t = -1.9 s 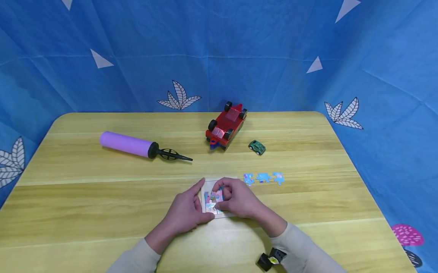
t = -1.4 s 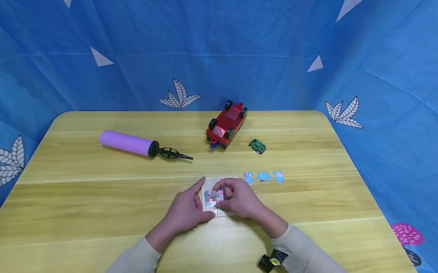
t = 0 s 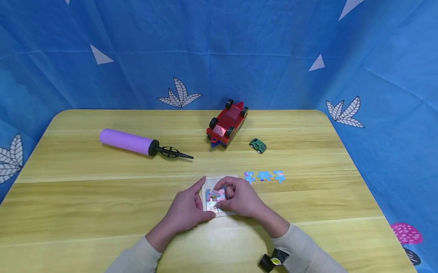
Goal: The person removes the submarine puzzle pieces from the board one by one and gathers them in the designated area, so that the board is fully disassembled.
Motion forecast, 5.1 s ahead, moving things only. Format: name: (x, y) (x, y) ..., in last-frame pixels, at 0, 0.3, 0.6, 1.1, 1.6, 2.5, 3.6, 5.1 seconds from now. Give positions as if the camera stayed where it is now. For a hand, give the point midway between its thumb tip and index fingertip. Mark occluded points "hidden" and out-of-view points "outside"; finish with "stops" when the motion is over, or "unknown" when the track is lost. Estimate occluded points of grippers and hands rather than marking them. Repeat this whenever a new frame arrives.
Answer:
pink and blue edge puzzle piece: (211, 194) (211, 197) (210, 198) (213, 198) (224, 194) (249, 193) (253, 193) (255, 191)
right hand: (217, 198) (216, 199) (214, 199) (215, 198) (228, 194) (251, 192) (252, 191) (223, 196)

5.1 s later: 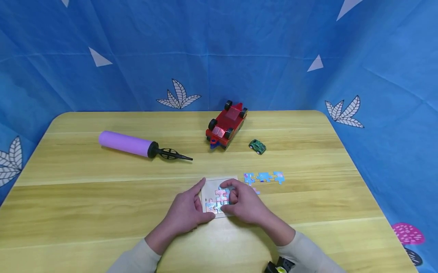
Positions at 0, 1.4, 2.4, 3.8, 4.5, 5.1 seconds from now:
pink center puzzle piece: (221, 195) (217, 198) (223, 200) (265, 193) stops
right hand: (222, 198) (219, 201) (226, 201) (268, 193) stops

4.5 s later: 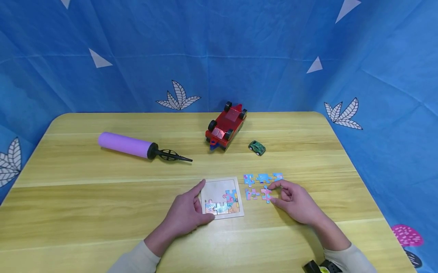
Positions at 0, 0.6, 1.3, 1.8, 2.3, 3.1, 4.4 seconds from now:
right hand: (270, 194) (267, 195) (241, 198) (230, 197) (230, 198) (229, 199) (233, 204)

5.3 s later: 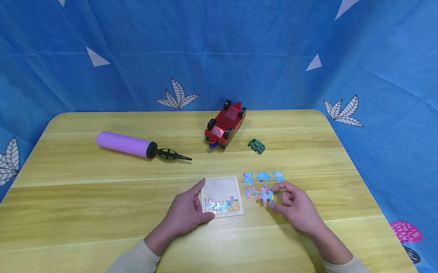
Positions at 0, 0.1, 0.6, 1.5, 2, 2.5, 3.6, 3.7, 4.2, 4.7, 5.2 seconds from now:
blue and yellow edge puzzle piece: (268, 196) (271, 194) (281, 191) stops
right hand: (270, 197) (274, 196) (283, 191) (284, 190) (271, 190) (246, 194) (216, 202) stops

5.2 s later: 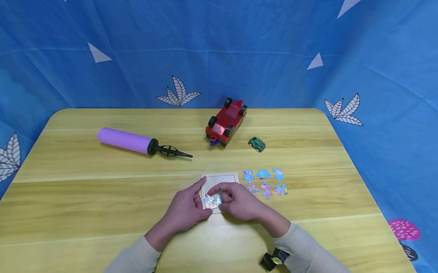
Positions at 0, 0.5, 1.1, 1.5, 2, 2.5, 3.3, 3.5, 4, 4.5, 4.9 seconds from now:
orange and blue corner puzzle piece: (211, 202) (210, 201) (212, 197) (211, 197) (211, 197) (221, 201) (249, 207) (252, 208) (253, 208) (251, 206) hidden
right hand: (216, 200) (215, 203) (216, 196) (215, 197) (216, 199) (225, 203) (252, 209) (255, 209) (256, 210) (244, 205) (234, 200)

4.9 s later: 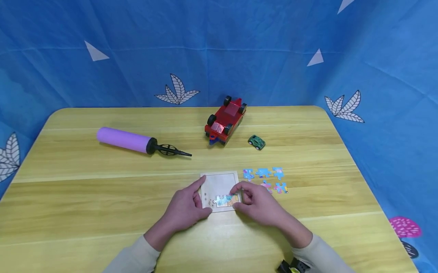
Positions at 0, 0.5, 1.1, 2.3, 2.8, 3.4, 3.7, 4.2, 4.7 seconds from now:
turquoise edge puzzle piece: (222, 202) (222, 202) (222, 202) (222, 202) (221, 203) (225, 203) (238, 203) (256, 202) (267, 204)
right hand: (233, 199) (229, 201) (227, 200) (228, 201) (224, 203) (229, 204) (241, 205) (260, 204) (270, 204)

